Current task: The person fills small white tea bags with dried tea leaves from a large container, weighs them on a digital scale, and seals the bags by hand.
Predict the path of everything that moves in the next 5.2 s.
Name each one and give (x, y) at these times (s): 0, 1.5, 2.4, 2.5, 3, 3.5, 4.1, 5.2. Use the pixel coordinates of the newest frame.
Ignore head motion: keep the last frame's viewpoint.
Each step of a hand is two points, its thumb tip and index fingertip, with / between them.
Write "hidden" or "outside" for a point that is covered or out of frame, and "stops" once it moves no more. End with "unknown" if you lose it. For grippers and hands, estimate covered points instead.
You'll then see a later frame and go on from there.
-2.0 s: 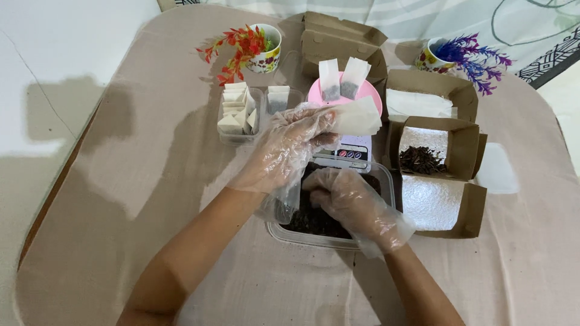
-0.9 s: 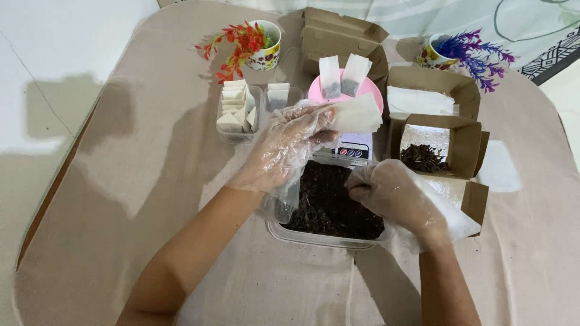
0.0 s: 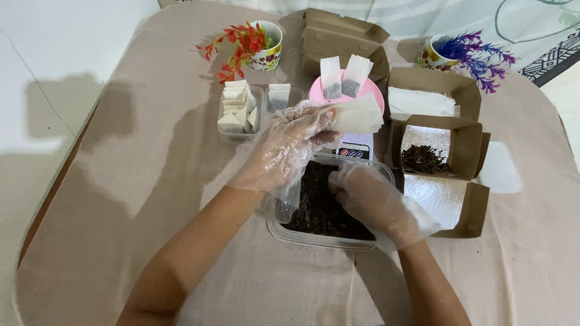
white paper tea bag: (357, 116) (356, 114) (356, 115) (357, 115) (355, 114) (354, 117) (349, 108) (335, 92)
left hand: (325, 115)/(339, 110) (326, 116)/(336, 108) (327, 122)/(339, 113) (328, 125)/(338, 115) (330, 128)/(339, 120) (320, 119)/(331, 118) (325, 108)/(326, 113) (317, 93)/(317, 97)
right hand: (335, 193)/(334, 185) (417, 158)/(413, 153) (348, 197)/(352, 186) (352, 197)/(352, 186) (361, 201)/(354, 179) (352, 192)/(357, 190) (340, 201)/(344, 192) (348, 200)/(352, 199)

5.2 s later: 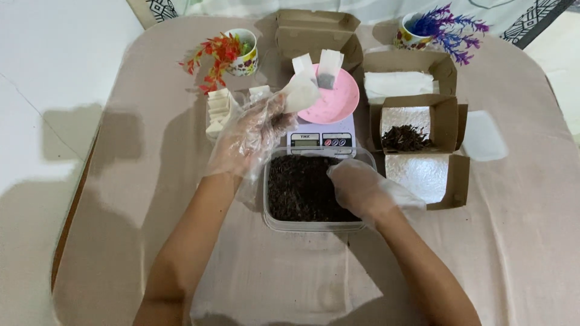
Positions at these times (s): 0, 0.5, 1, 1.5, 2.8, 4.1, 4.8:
white paper tea bag: (300, 92) (304, 97) (305, 100) (303, 99) (303, 96) (310, 100) (315, 105)
left hand: (283, 97)/(286, 99) (283, 103)/(286, 105) (286, 103)/(285, 108) (286, 99)/(285, 105) (283, 101)/(285, 104) (286, 105)/(291, 107) (295, 107)/(299, 108)
right hand: (338, 188)/(341, 186) (324, 184)/(321, 183) (309, 198)/(306, 198) (331, 183)/(331, 177) (347, 182)/(337, 167) (328, 183)/(327, 173) (336, 182)/(339, 178)

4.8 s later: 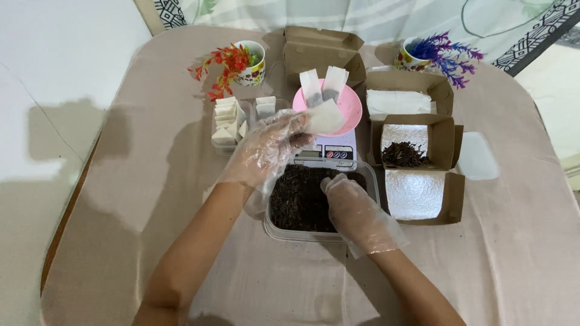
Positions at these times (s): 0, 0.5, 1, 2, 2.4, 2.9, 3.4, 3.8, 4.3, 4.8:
white paper tea bag: (324, 118) (328, 140) (328, 161) (333, 180) (334, 182) (326, 170) (323, 169) (328, 176) stops
left hand: (304, 119)/(308, 120) (320, 161)/(322, 150) (317, 162)/(316, 169) (312, 177)/(320, 178) (315, 180)/(323, 179) (313, 166)/(310, 169) (305, 165)/(307, 167) (311, 172)/(317, 173) (316, 177)/(320, 177) (323, 167)/(323, 169)
right hand: (337, 193)/(339, 190) (345, 199)/(335, 189) (355, 168)/(350, 158) (365, 184)/(348, 176) (362, 183)/(352, 172) (342, 196)/(344, 186) (339, 197)/(336, 190) (349, 184)/(348, 178) (353, 180)/(346, 179) (331, 189)/(336, 178)

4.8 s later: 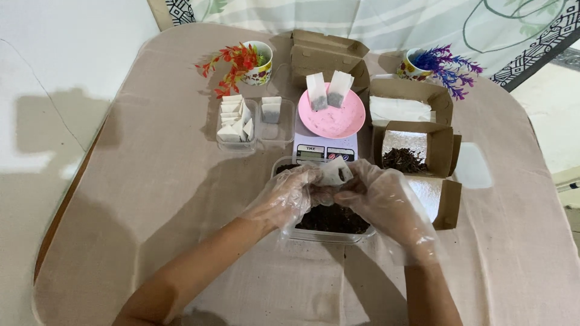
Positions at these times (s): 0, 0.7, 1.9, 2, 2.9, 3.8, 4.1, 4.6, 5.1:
white paper tea bag: (333, 173) (345, 170) (340, 172) (339, 171) (321, 166) (328, 177) (336, 178) (347, 165) (344, 163)
left hand: (329, 168)/(328, 170) (333, 192)/(335, 189) (341, 188)/(334, 185) (336, 185)/(327, 190) (323, 165)/(312, 168) (325, 171)/(317, 168) (334, 178)/(327, 182) (333, 180)/(327, 169) (337, 181)/(333, 160)
right hand: (336, 189)/(341, 179) (334, 185)/(342, 178) (335, 188)/(339, 184) (333, 189)/(337, 182) (331, 199)/(326, 192) (328, 199)/(333, 191) (321, 189)/(327, 192) (331, 177)/(341, 179) (337, 182)/(336, 166)

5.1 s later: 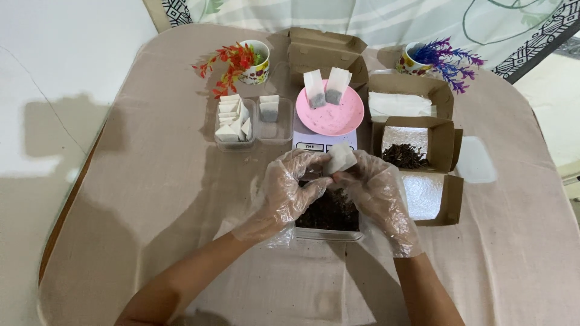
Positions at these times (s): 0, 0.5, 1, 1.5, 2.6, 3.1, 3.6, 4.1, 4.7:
white paper tea bag: (340, 158) (331, 160) (334, 159) (335, 159) (335, 164) (330, 170) (338, 154) (336, 159) (328, 166)
left hand: (333, 176)/(328, 156) (325, 172)/(318, 162) (329, 167)/(314, 163) (324, 167)/(313, 175) (323, 165)/(330, 158) (338, 171)/(329, 163) (337, 174)/(332, 152) (329, 168)/(322, 164) (328, 168)/(322, 169)
right hand: (333, 178)/(333, 162) (339, 169)/(345, 159) (334, 164)/(342, 161) (341, 160)/(339, 157) (334, 160)/(336, 157) (332, 162)/(332, 158) (327, 167)/(333, 160) (330, 172)/(334, 161) (335, 174)/(334, 172)

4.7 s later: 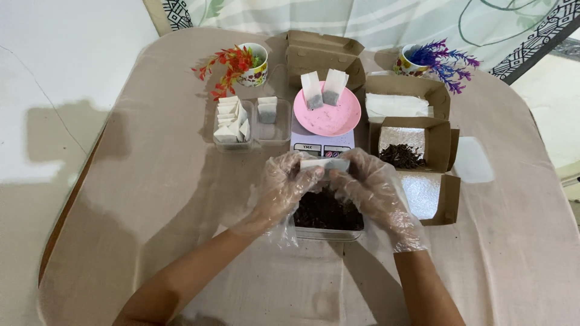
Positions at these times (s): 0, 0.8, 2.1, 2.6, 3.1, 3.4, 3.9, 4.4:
white paper tea bag: (324, 165) (338, 182) (327, 180) (327, 185) (331, 171) (332, 174) (332, 174) (336, 169)
left hand: (325, 168)/(319, 168) (335, 185)/(334, 174) (328, 184)/(323, 187) (321, 178)/(312, 187) (333, 186)/(330, 178) (323, 184)/(323, 179) (318, 181)/(323, 183) (319, 183)/(323, 189)
right hand: (331, 174)/(331, 171) (336, 183)/(334, 183) (325, 188)/(327, 188) (329, 189)/(330, 187) (337, 182)/(337, 179) (348, 168)/(344, 166) (343, 169)/(343, 169) (345, 158)/(349, 172)

